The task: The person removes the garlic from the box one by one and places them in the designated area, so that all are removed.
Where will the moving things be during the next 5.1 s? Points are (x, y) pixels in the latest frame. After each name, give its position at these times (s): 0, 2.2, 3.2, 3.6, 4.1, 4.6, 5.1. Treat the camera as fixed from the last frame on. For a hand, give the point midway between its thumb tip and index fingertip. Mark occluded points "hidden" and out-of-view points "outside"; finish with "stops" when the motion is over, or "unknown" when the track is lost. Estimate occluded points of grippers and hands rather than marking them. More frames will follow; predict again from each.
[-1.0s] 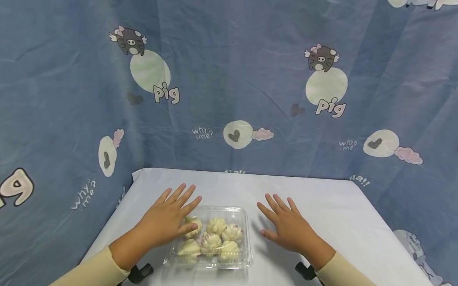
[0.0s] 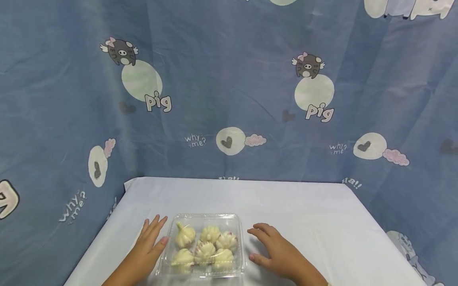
left hand: (160, 225) (156, 265) (154, 269) (155, 268) (154, 260) (155, 243) (156, 244)
right hand: (238, 241) (233, 269) (233, 266) (233, 266) (233, 264) (232, 257) (237, 234)

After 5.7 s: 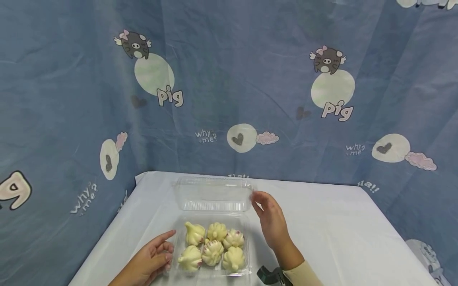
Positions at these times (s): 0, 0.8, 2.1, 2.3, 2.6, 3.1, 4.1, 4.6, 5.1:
right hand: (249, 196) (248, 196) (247, 202) (246, 202) (245, 202) (245, 200) (224, 230) (217, 244) (215, 259)

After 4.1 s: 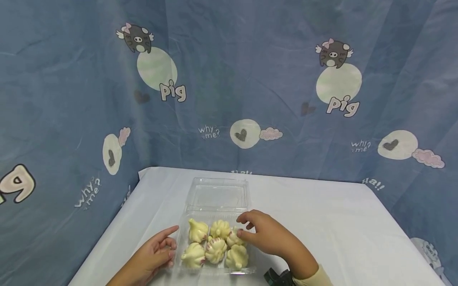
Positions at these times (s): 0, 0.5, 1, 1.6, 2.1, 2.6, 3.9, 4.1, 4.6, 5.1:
purple-streaked garlic bulb: (237, 257) (237, 257) (232, 256) (229, 258) (228, 257) (229, 256) (230, 241) (231, 239) (234, 228) (250, 217)
right hand: (226, 226) (219, 240) (217, 255) (217, 258) (218, 258) (216, 252) (219, 234) (219, 230) (223, 219) (242, 211)

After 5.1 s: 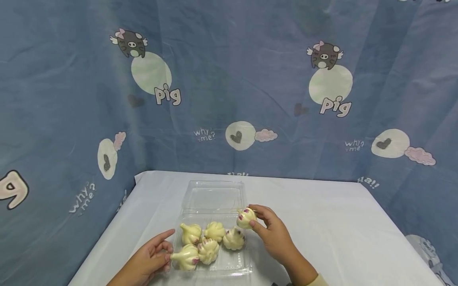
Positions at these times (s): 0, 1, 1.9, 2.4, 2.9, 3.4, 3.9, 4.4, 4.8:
purple-streaked garlic bulb: (246, 218) (267, 221) (283, 221) (291, 219) stops
right hand: (237, 212) (260, 216) (276, 216) (284, 215) (285, 216) (286, 217) (288, 213) (294, 210) (285, 212)

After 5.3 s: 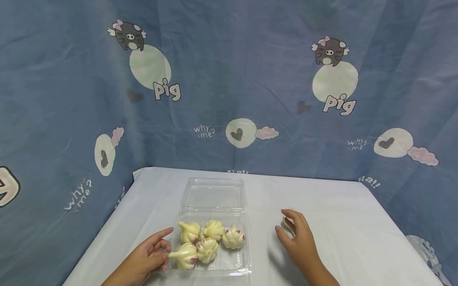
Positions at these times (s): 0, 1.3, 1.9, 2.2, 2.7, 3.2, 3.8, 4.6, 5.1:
right hand: (268, 218) (227, 227) (215, 231) (211, 236) (208, 240) (211, 242) (212, 239) (214, 234) (214, 230)

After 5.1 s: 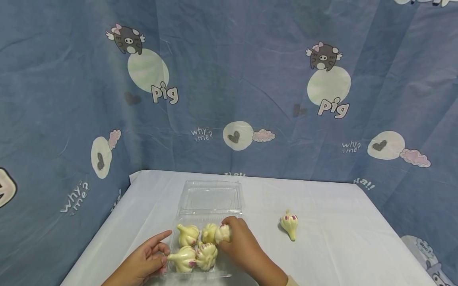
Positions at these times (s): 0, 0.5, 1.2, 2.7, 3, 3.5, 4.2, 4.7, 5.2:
purple-streaked garlic bulb: (223, 234) (228, 228) (243, 223) (274, 224) (278, 223) (288, 224) (299, 226) (305, 227) (308, 228)
right hand: (211, 232) (215, 226) (230, 219) (261, 219) (266, 218) (275, 218) (285, 219) (292, 220) (296, 222)

